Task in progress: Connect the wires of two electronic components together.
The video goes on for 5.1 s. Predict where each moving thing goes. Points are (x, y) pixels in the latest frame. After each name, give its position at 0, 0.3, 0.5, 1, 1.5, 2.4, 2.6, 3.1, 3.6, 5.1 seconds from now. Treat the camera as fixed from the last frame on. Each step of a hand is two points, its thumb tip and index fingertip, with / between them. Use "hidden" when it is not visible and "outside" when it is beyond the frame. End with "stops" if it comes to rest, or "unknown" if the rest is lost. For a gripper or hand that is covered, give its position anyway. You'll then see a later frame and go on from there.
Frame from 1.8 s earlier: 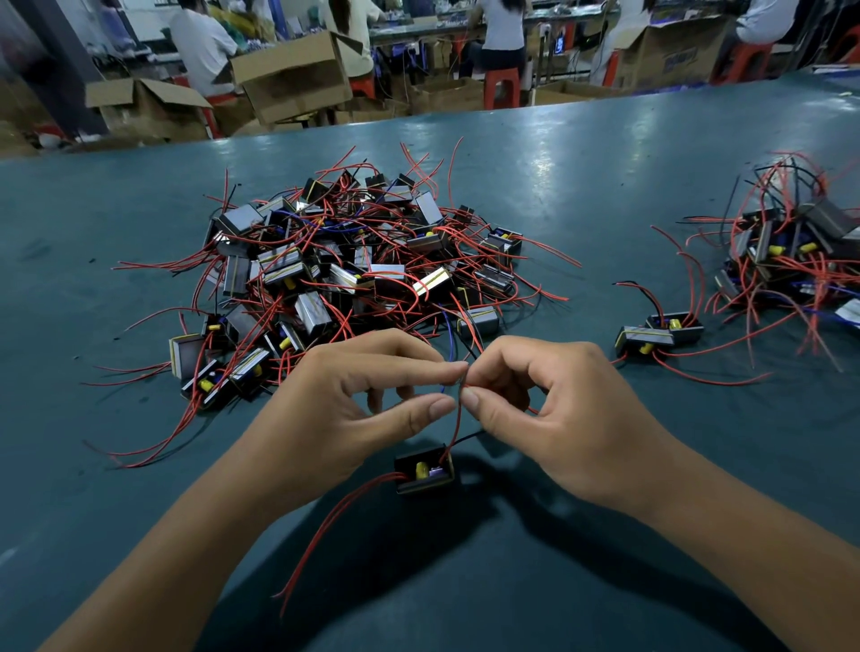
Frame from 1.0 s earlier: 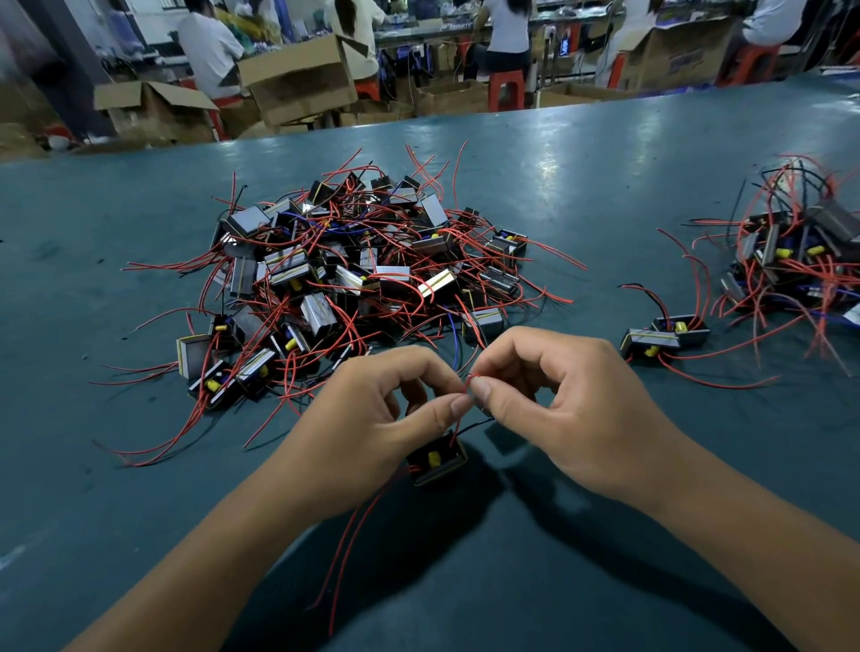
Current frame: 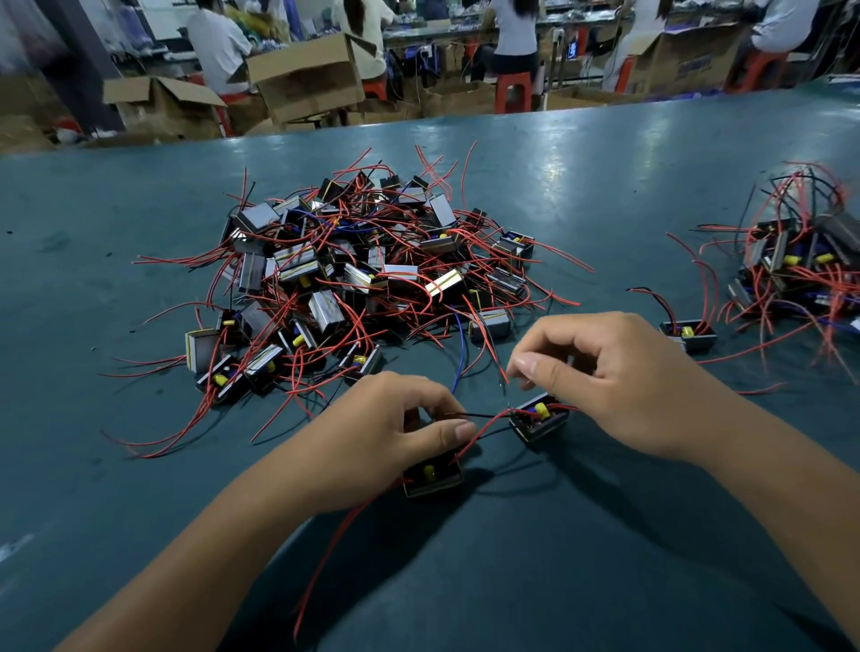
black electronic component with red wires: (433, 475) (433, 481) (425, 476) (413, 470) (420, 468) (436, 470) (435, 469) (433, 467) (435, 467) (439, 479)
black electronic component with red wires: (539, 418) (524, 428) (532, 429) (545, 419) (535, 432) (527, 428) (526, 428) (520, 429) (517, 422) hidden
left hand: (477, 427)/(469, 438) (486, 440)/(482, 449) (466, 427)/(462, 436) (441, 407)/(453, 405) (455, 377)/(457, 399) (468, 376)/(466, 397) (467, 376)/(467, 397) (464, 384)/(467, 399) (465, 374)/(471, 383) (458, 393)/(469, 376)
right hand: (519, 363)/(516, 383) (504, 410)/(497, 412) (496, 421)/(495, 411) (499, 391)/(491, 393) (485, 376)/(489, 387) (476, 372)/(479, 383) (474, 371)/(477, 381) (472, 376)/(475, 381) (472, 378)/(478, 385) (470, 409)/(476, 413)

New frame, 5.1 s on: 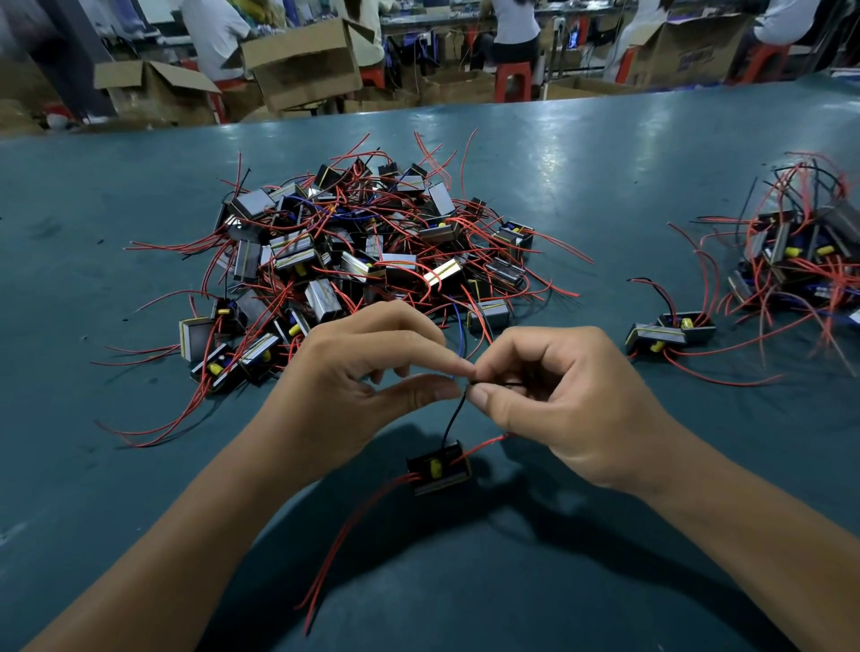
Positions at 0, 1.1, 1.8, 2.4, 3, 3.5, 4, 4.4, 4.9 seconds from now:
black electronic component with red wires: (438, 468) (443, 464) (438, 463) (450, 449) (453, 450) (456, 469) (463, 477) (459, 508) (458, 506)
left hand: (457, 381)/(468, 364) (472, 369)/(459, 392) (460, 366)/(452, 396) (468, 379)/(492, 361) (454, 377)/(489, 345) (465, 375)/(483, 351) (464, 382)/(468, 385) (449, 382)/(468, 392) (467, 385)/(478, 384)
right hand: (469, 397)/(476, 402) (472, 389)/(474, 394) (466, 388)/(467, 393) (481, 362)/(488, 375) (478, 372)/(486, 380) (473, 396)/(485, 400) (481, 425)/(484, 427) (478, 431)/(486, 431) (474, 420)/(486, 420)

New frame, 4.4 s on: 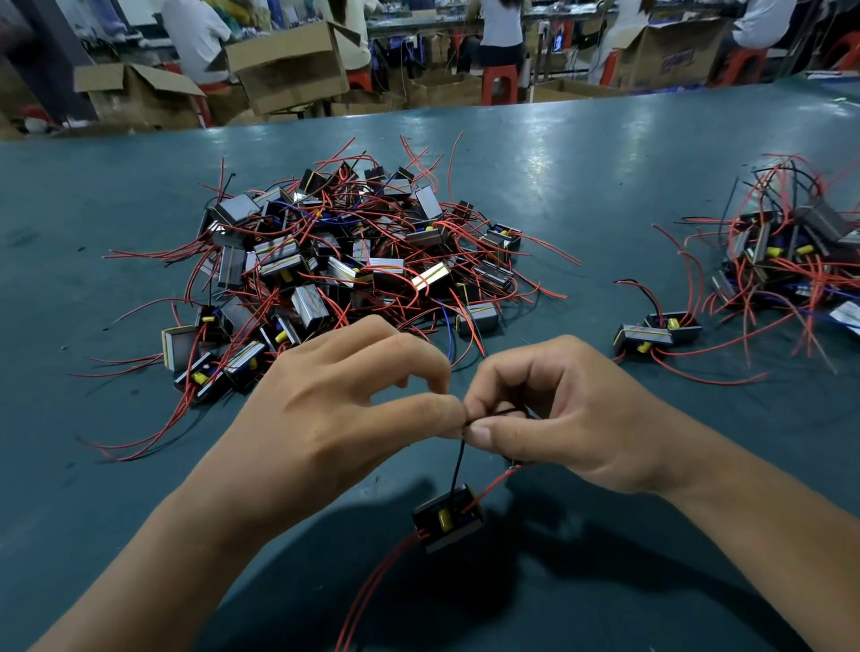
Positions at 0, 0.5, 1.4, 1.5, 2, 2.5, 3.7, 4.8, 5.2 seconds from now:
black electronic component with red wires: (447, 518) (446, 515) (444, 474) (442, 472) (441, 462) (427, 450) (431, 471) (420, 453) (424, 453)
black electronic component with red wires: hidden hidden (521, 423) (519, 425) (526, 428) (534, 435) (525, 460) (537, 438) (527, 430)
left hand: (436, 390)/(455, 399) (453, 392)/(465, 391) (456, 374)/(460, 387) (455, 378)/(462, 387) (462, 383)/(465, 383) (454, 376)/(456, 362) (464, 374)/(464, 380) (440, 377)/(448, 377) (469, 396)/(453, 393)
right hand: (465, 438)/(473, 438) (461, 427)/(473, 427) (461, 380)/(473, 391) (463, 377)/(473, 387) (468, 371)/(475, 379) (482, 370)/(469, 353) (480, 373)/(484, 383) (486, 363)/(493, 369) (482, 393)/(496, 389)

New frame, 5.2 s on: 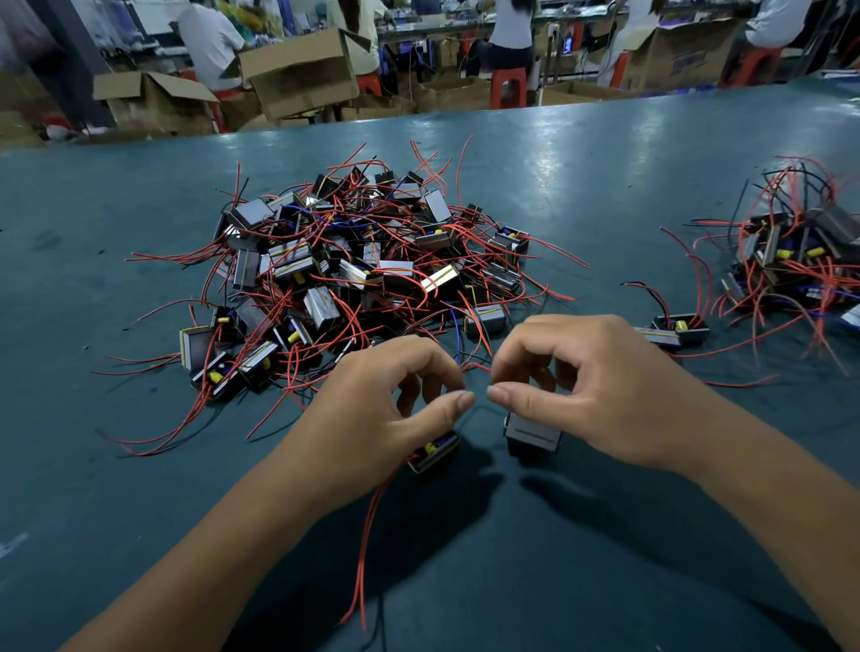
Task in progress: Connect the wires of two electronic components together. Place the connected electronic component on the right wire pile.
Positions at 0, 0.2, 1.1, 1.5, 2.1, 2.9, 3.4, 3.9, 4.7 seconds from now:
black electronic component with red wires: (433, 450) (430, 448) (441, 441) (457, 446) (500, 434) (676, 253) (816, 203) (784, 229) (773, 255)
black electronic component with red wires: (533, 429) (535, 431) (520, 419) (497, 428) (521, 413) (713, 242) outside (844, 202) (813, 227)
left hand: (476, 395)/(461, 392) (469, 382)/(450, 381) (470, 424)/(416, 435) (476, 421)/(433, 441) (446, 434)/(468, 446) (469, 418)/(479, 420) (460, 416)/(473, 423) (462, 416)/(473, 423) (451, 405)/(463, 408)
right hand: (490, 392)/(503, 388) (488, 375)/(508, 367) (489, 432)/(522, 405) (483, 434)/(503, 417) (496, 456)/(518, 407) (667, 260)/(723, 261) (786, 228)/(859, 197) (778, 252)/(826, 225) (498, 330)/(495, 302)

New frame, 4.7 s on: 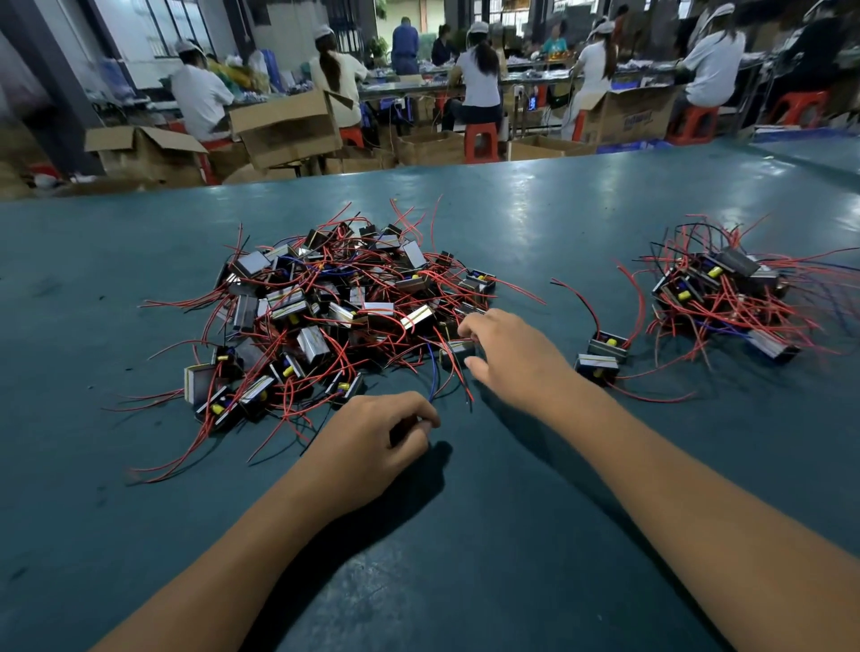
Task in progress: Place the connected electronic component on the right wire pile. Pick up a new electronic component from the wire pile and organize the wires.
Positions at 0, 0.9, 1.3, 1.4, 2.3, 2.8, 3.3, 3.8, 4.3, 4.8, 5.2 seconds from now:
black and silver component with red wires: (458, 351) (446, 332) (418, 369) (427, 378) (447, 457) (438, 437) (401, 440) (396, 450) (397, 451) (397, 452) (382, 442)
black and silver component with red wires: hidden hidden hidden hidden (446, 337) (446, 337) (446, 337) (450, 331) (452, 322) (468, 282) (481, 375)
left hand: (427, 424)/(437, 426) (406, 389)/(410, 394) (418, 385)/(415, 367) (429, 403)/(423, 381) (442, 473)/(440, 437) (426, 429)/(428, 407) (417, 414)/(426, 420) (416, 437)/(417, 430) (398, 385)/(400, 395) (415, 455)/(413, 415) (400, 421)/(397, 406)
right hand: (467, 359)/(464, 335) (454, 341)/(458, 319) (435, 367)/(437, 342) (456, 332)/(457, 323) (453, 441)/(460, 440) (434, 435)/(469, 447) (480, 327)/(468, 331) (468, 330)/(447, 313) (442, 330)/(448, 308) (472, 276)/(468, 271) (490, 406)/(469, 354)

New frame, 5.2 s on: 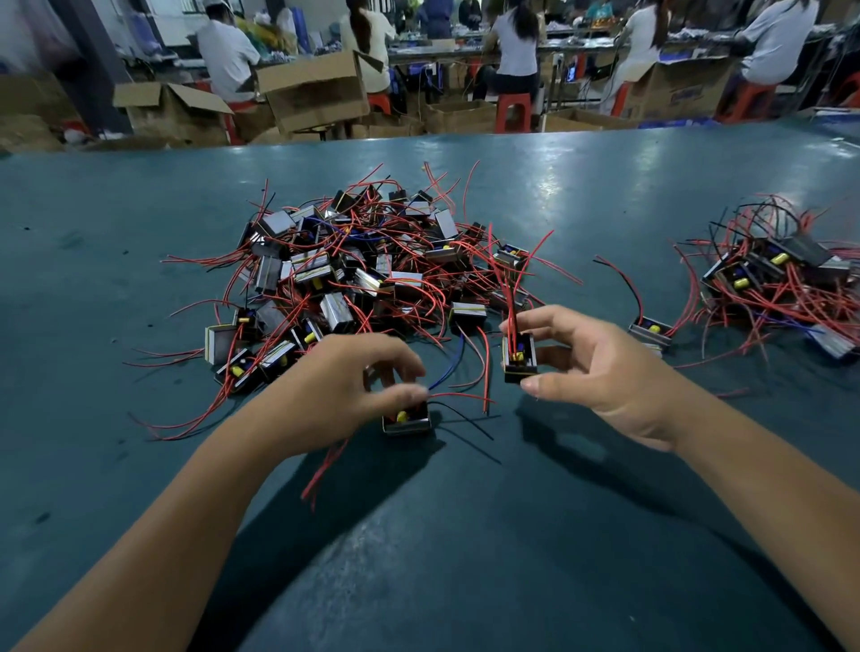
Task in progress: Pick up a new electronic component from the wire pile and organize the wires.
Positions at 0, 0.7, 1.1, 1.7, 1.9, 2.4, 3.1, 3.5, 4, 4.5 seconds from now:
black and silver component with red wires: (406, 418) (418, 419) (429, 419) stops
black and silver component with red wires: (519, 355) (483, 390) (497, 363) (474, 377) (456, 370) (492, 395) (519, 380) (520, 371) (520, 380) (554, 393)
left hand: (426, 397)/(423, 381) (481, 377)/(473, 372) (470, 375)/(492, 373) (478, 371)/(476, 350) (459, 367)/(461, 350) (497, 408)/(491, 388) (500, 383)/(467, 379) (488, 380)/(483, 391) (469, 373)/(472, 389) (422, 339)/(426, 347)
right hand: (523, 389)/(504, 331) (481, 423)/(491, 344) (492, 394)/(508, 333) (487, 401)/(482, 326) (507, 372)/(495, 328) (482, 413)/(463, 386) (515, 384)/(531, 390) (524, 368)/(539, 386) (523, 369)/(527, 391) (552, 377)/(569, 405)

